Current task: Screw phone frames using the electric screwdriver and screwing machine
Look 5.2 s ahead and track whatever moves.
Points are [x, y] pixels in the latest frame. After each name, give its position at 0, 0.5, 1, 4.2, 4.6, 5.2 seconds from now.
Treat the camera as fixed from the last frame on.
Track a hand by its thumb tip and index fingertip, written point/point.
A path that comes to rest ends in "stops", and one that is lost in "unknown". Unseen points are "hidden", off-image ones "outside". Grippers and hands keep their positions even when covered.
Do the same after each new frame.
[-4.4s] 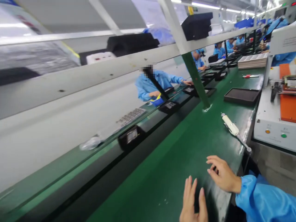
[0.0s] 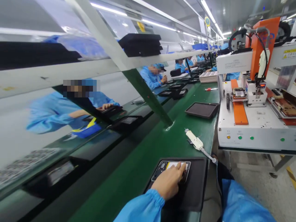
black foam tray: [192, 185] [192, 185] [192, 185] [192, 185] [192, 185] [180, 177]
phone frame with white battery: [171, 171] [165, 159] hidden hidden hidden hidden
phone frame with white battery: [252, 124] [212, 147] [178, 181] [178, 181] [178, 181] [169, 185]
left hand: [171, 186]/[185, 165] [157, 173]/[161, 166] unknown
right hand: outside [225, 149]/[220, 148] [194, 190]/[190, 181] unknown

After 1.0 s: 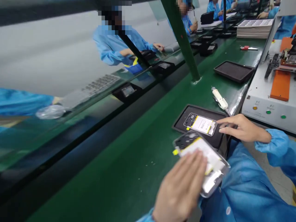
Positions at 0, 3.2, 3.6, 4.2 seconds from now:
phone frame with white battery: [200, 124] [200, 124] [200, 124] [194, 124]

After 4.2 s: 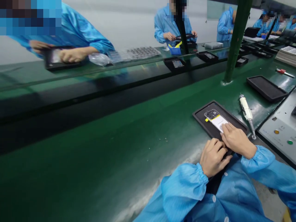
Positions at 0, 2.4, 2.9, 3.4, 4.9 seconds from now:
black foam tray: [218, 123] outside outside hidden hidden
left hand: [231, 155]/[228, 152] [120, 195]/[98, 185] unknown

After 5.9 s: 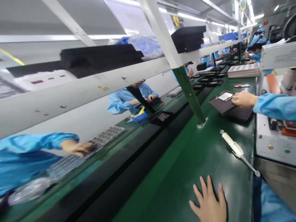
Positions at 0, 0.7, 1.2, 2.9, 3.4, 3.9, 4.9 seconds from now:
black foam tray: [224, 102] [226, 190] [220, 184] stops
phone frame with white battery: hidden outside outside [227, 188] hidden hidden [220, 185]
phone frame with white battery: [225, 96] [229, 171] [224, 165] outside [288, 109] outside hidden
left hand: [217, 184]/[209, 177] [215, 179]/[214, 176] [221, 164]/[221, 165] [242, 208]/[230, 188] unknown
right hand: [236, 104]/[234, 105] [262, 214]/[256, 197] [282, 115]/[285, 111] [282, 95]/[289, 87] [282, 100]/[290, 99] [293, 123]/[294, 123] [240, 133]/[229, 133]

